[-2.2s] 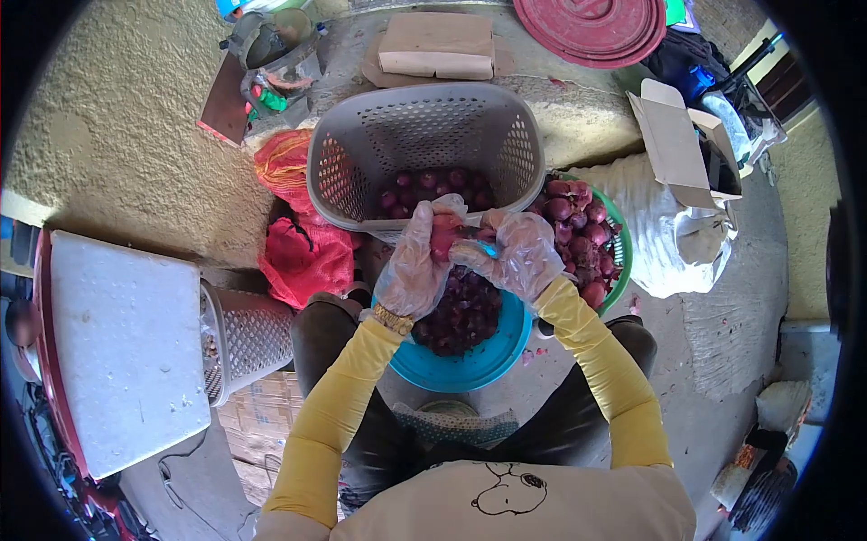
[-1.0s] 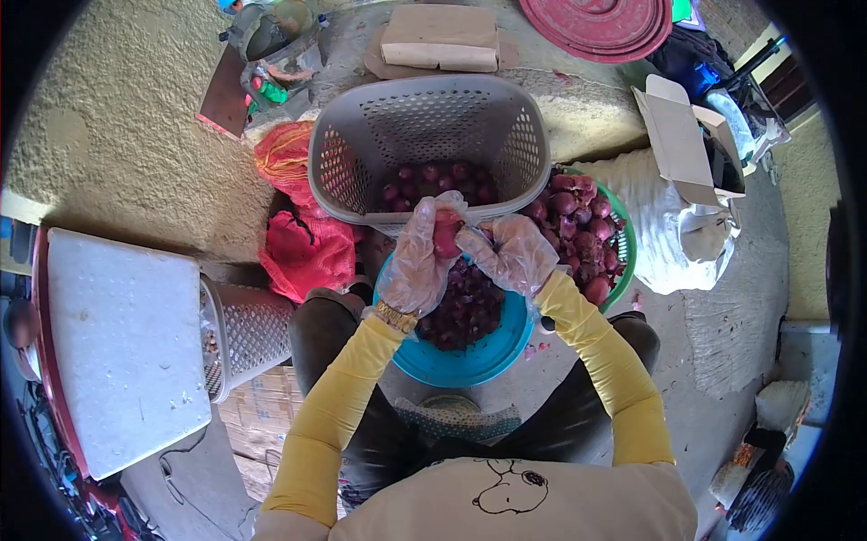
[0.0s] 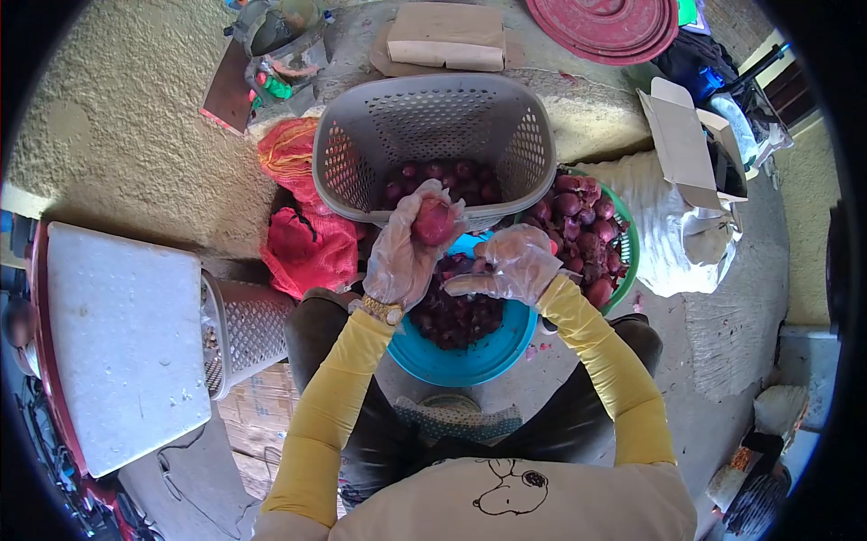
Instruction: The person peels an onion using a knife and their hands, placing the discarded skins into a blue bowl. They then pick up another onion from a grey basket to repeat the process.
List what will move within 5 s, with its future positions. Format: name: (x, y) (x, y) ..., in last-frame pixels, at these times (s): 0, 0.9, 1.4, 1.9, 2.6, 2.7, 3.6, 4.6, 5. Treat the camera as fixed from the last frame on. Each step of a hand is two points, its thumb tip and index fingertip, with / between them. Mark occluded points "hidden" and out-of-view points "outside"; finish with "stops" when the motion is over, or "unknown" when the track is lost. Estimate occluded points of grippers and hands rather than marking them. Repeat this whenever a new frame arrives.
red onion: (433, 222) (450, 227) (440, 224) (444, 224) (446, 224) (446, 224) (443, 224) (455, 228) (455, 229)
small knife with red handle: hidden (480, 235) (445, 358) (434, 362) (310, 338) (356, 350) (491, 236) (486, 235) (482, 242)
left hand: (404, 196)/(436, 191) (427, 202)/(457, 201) (415, 195)/(439, 195) (411, 194)/(443, 191) (415, 195)/(446, 193) (414, 196)/(447, 193) (411, 193)/(447, 193) (430, 198)/(465, 200) (425, 197)/(463, 199)
right hand: (455, 291)/(484, 262) (464, 276)/(471, 236) (508, 293)/(386, 316) (485, 326)/(479, 333) (370, 338)/(243, 444) (434, 381)/outside (472, 246)/(458, 232) (452, 256)/(468, 230) (457, 253)/(465, 236)

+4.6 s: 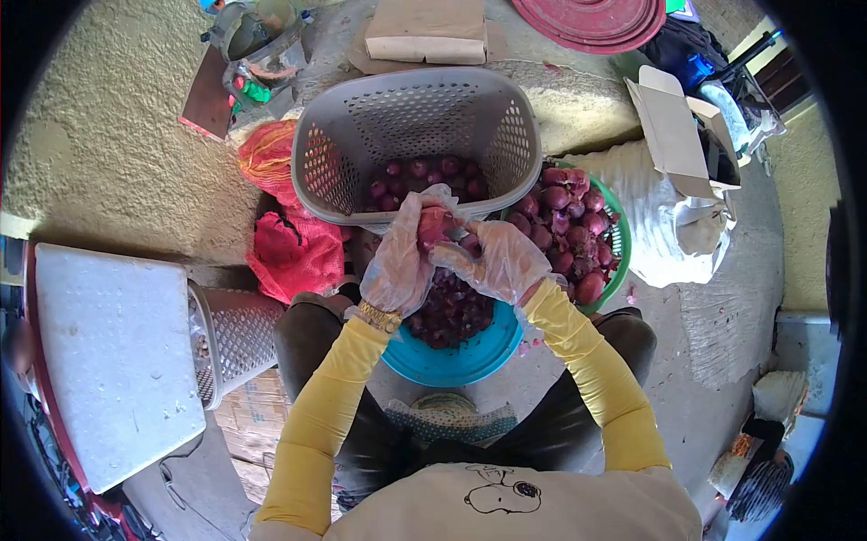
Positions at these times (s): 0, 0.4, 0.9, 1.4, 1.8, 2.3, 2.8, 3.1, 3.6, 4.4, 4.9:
red onion: (435, 230) (435, 231) (426, 236) (427, 239) (432, 242) (416, 234) (399, 222) (397, 221) (403, 221) (434, 247) (435, 246)
small knife with red handle: (467, 235) (464, 243) (462, 243) (461, 244) (463, 245) (457, 255) (458, 263) (464, 252) (462, 233) (468, 243) (468, 244)
left hand: (407, 199)/(445, 200) (402, 199)/(443, 199) (402, 204)/(431, 203) (399, 203)/(435, 207) (411, 209)/(446, 214) (387, 201)/(416, 199) (368, 197)/(392, 195) (369, 196)/(392, 193) (365, 193)/(406, 198) (414, 209)/(456, 233) (429, 250)/(427, 226)
right hand: (431, 259)/(449, 230) (437, 256)/(447, 237) (431, 293)/(456, 279) (433, 272)/(461, 238) (437, 263)/(458, 244) (433, 280)/(447, 256) (459, 276)/(461, 270) (462, 268)/(461, 258) (471, 259)/(464, 240) (452, 270)/(482, 244) (455, 264)/(478, 242)

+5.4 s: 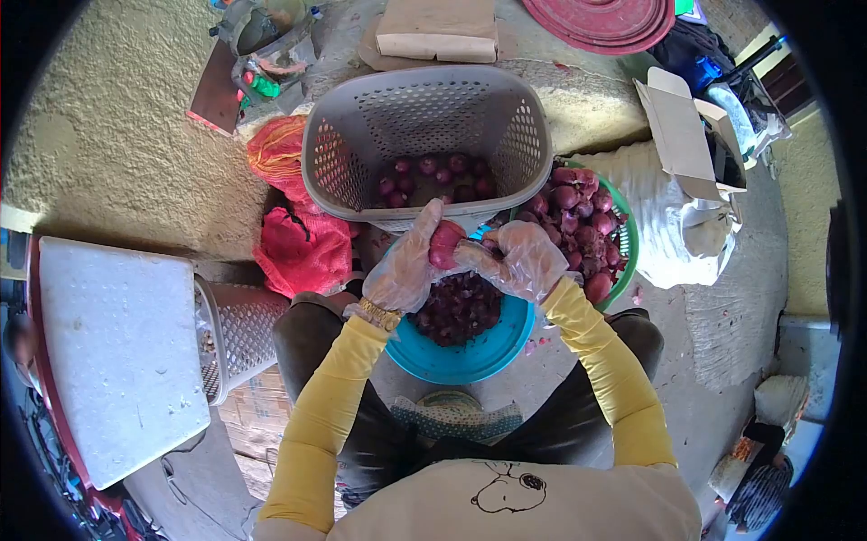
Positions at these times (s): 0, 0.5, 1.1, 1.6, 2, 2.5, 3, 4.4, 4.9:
red onion: (446, 243) (444, 240) (445, 239) (435, 230) (434, 227) (439, 234) (450, 240) (429, 231) (437, 238)
left hand: (440, 251)/(430, 211) (461, 257)/(435, 199) (453, 258)/(436, 197) (454, 243)/(427, 195) (404, 198)/(438, 200) (413, 206)/(443, 203) (439, 217)/(460, 219) (402, 201)/(430, 203) (429, 214)/(439, 213)
right hand: (460, 260)/(483, 251) (455, 265)/(484, 242) (451, 261)/(471, 246) (443, 299)/(472, 280) (454, 278)/(477, 261) (453, 285)/(481, 247) (455, 273)/(485, 239) (449, 306)/(482, 285) (449, 290)/(480, 252)

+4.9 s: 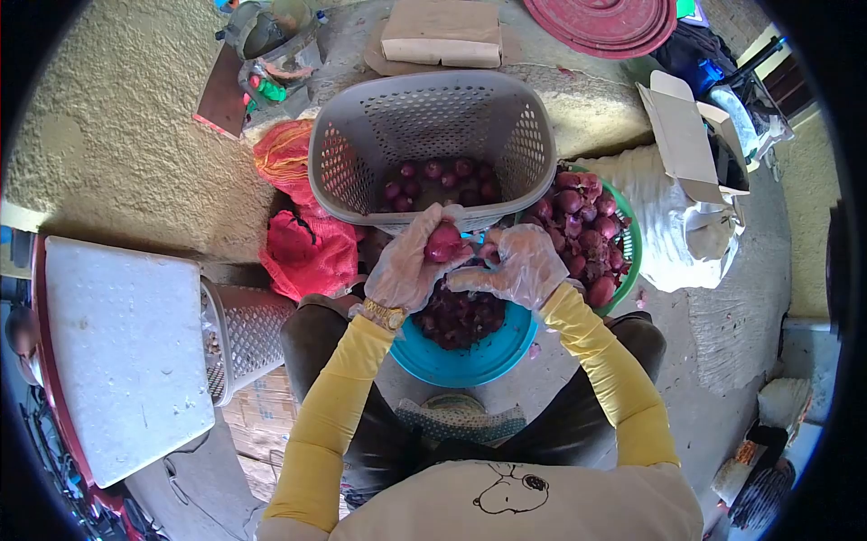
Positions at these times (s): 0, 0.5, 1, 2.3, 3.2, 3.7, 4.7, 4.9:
left hand: (435, 219)/(444, 218) (447, 223)/(463, 232) (435, 220)/(458, 234) (435, 234)/(434, 205) (427, 208)/(458, 228) (459, 269)/(450, 201) (430, 217)/(444, 209) (427, 222)/(439, 211)
right hand: (454, 294)/(485, 256) (458, 279)/(484, 248) (458, 271)/(486, 255) (462, 309)/(485, 270) (458, 277)/(487, 245) (457, 268)/(482, 258) (454, 307)/(490, 283) (455, 313)/(482, 269)

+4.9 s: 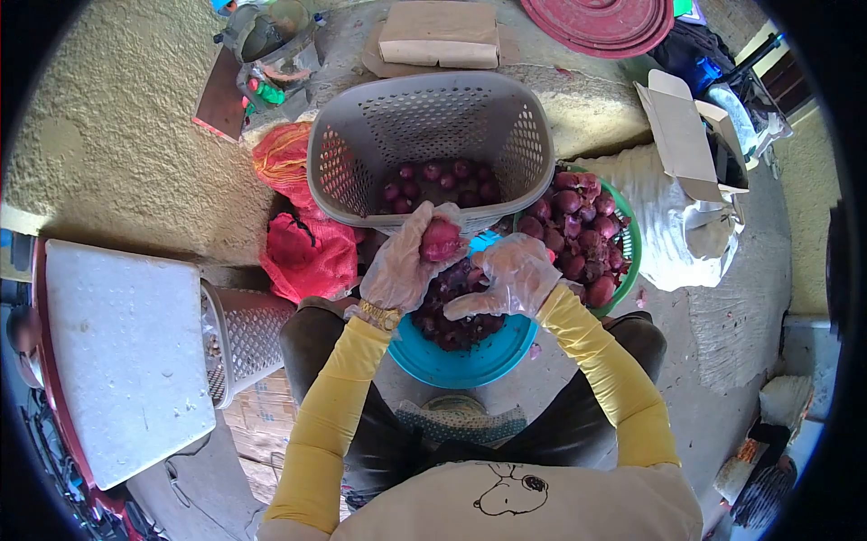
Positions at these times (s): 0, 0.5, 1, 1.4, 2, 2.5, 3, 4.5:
left hand: (425, 224)/(437, 213) (438, 226)/(453, 231) (429, 221)/(455, 232) (448, 238)/(459, 231) (448, 237)/(450, 229) (415, 210)/(439, 212) (449, 267)/(453, 226) (444, 231)/(453, 228)
right hand: (454, 314)/(481, 270) (458, 287)/(489, 245) (461, 268)/(482, 253) (457, 274)/(482, 268) (455, 306)/(485, 283) (456, 307)/(489, 272) (458, 292)/(490, 249) (459, 281)/(488, 247)

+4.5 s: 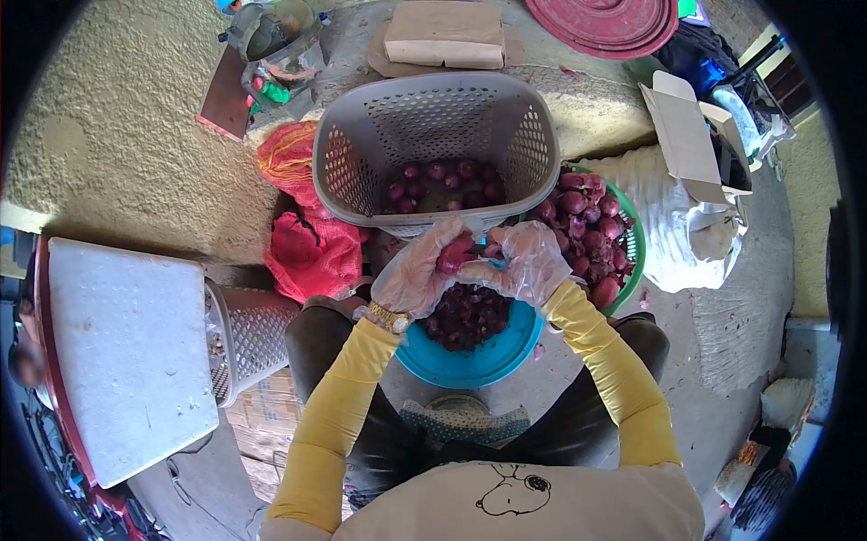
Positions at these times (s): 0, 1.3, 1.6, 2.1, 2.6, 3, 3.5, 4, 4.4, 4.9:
red onion: (455, 252) (442, 245) (433, 238) (434, 241) (454, 251) (455, 254) (455, 255) (452, 255) (451, 252) (431, 239)
small knife with red handle: (485, 250) hidden hidden hidden (485, 255) (483, 257) (486, 262) (479, 271) (480, 271) hidden
left hand: (450, 231)/(459, 228) (444, 227)/(449, 222) (415, 208)/(435, 209) (413, 206)/(444, 210) (452, 260)/(451, 212) (460, 275)/(455, 214) (464, 266)/(450, 226) (435, 219)/(460, 234) (439, 219)/(463, 228) (414, 208)/(440, 210)
right hand: (465, 282)/(494, 248) (450, 320)/(479, 299) (454, 320)/(484, 288) (461, 318)/(492, 286) (460, 293)/(497, 254) (459, 288)/(497, 256) (463, 282)/(488, 265) (455, 315)/(468, 283) (458, 311)/(471, 278) (456, 323)/(488, 297)

